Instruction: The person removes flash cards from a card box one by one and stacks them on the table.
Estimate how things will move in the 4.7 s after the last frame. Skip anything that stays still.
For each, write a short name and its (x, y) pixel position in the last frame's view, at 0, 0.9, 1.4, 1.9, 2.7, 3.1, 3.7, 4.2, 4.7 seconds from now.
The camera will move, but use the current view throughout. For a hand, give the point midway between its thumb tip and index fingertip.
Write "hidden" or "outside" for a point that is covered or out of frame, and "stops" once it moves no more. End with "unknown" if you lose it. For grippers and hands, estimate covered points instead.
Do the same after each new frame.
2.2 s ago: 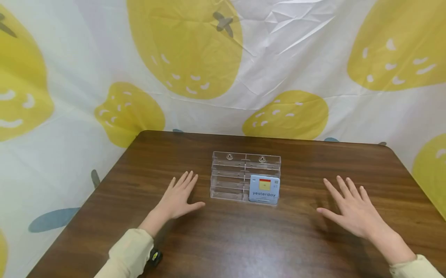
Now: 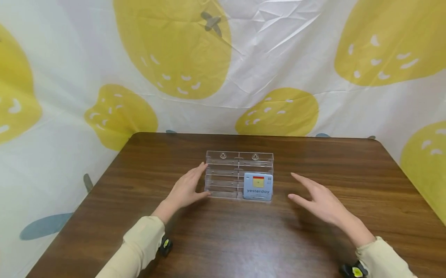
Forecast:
blue "yesterday" flash card: (258, 187) (258, 187) (258, 187) (258, 186) (259, 186) (259, 183) (259, 180) (263, 184) (262, 200)
right hand: (289, 181) (278, 180) (271, 176) (266, 176) (268, 174) (270, 171) (271, 168) (276, 172) (273, 185)

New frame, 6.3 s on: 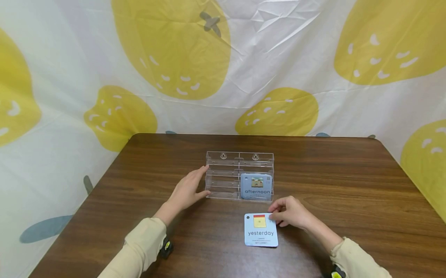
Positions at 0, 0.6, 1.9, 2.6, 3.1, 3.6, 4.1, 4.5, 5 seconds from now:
right hand: (268, 211) (270, 209) (276, 193) (274, 182) (272, 174) (268, 174) (266, 176) (269, 174) (272, 170)

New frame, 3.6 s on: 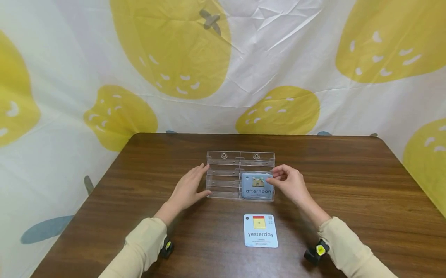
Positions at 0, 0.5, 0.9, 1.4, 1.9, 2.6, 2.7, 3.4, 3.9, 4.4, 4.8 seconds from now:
blue "afternoon" flash card: (258, 186) (258, 186) (260, 185) (261, 181) (261, 180) (262, 188) (262, 192) (264, 207) (261, 222) (260, 228) (261, 229)
right hand: (269, 174) (268, 176) (270, 174) (273, 170) (274, 170) (274, 175) (274, 177) (274, 191) (271, 203) (268, 209) (268, 209)

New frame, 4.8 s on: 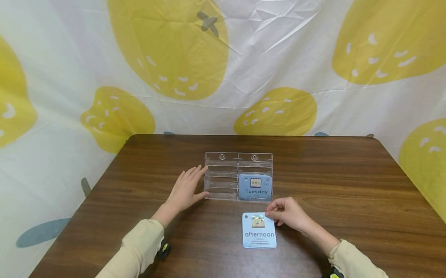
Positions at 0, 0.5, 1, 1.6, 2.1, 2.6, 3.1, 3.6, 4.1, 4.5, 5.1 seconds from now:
right hand: (266, 210) (267, 212) (269, 211) (272, 205) (274, 196) (278, 185) (276, 179) (271, 178) (268, 177) (269, 177) (273, 172)

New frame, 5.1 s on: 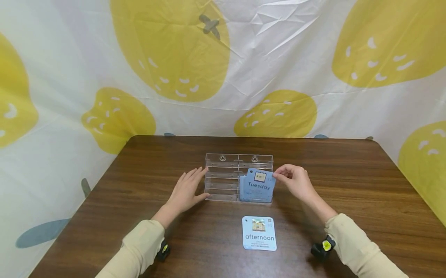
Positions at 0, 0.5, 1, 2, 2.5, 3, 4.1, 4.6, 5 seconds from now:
blue "Tuesday" flash card: (259, 183) (257, 177) (255, 184) (260, 220) (260, 230) stops
right hand: (273, 173) (273, 168) (272, 174) (272, 204) (270, 211) (269, 213) (271, 213) (275, 209) (276, 193)

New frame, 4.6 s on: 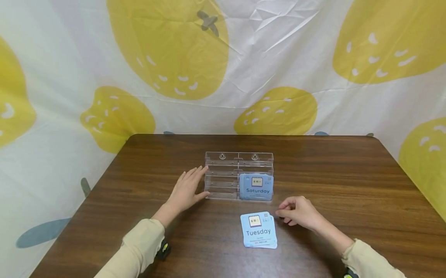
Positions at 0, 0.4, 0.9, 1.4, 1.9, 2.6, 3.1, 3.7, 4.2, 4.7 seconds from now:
blue "Saturday" flash card: (257, 186) (257, 186) (257, 186) (257, 186) (257, 186) (257, 187) (257, 185) (259, 180) (260, 185) (260, 199)
right hand: (276, 207) (276, 192) (279, 179) (276, 175) (271, 175) (272, 178) (272, 176) (275, 171) (275, 175) (274, 182)

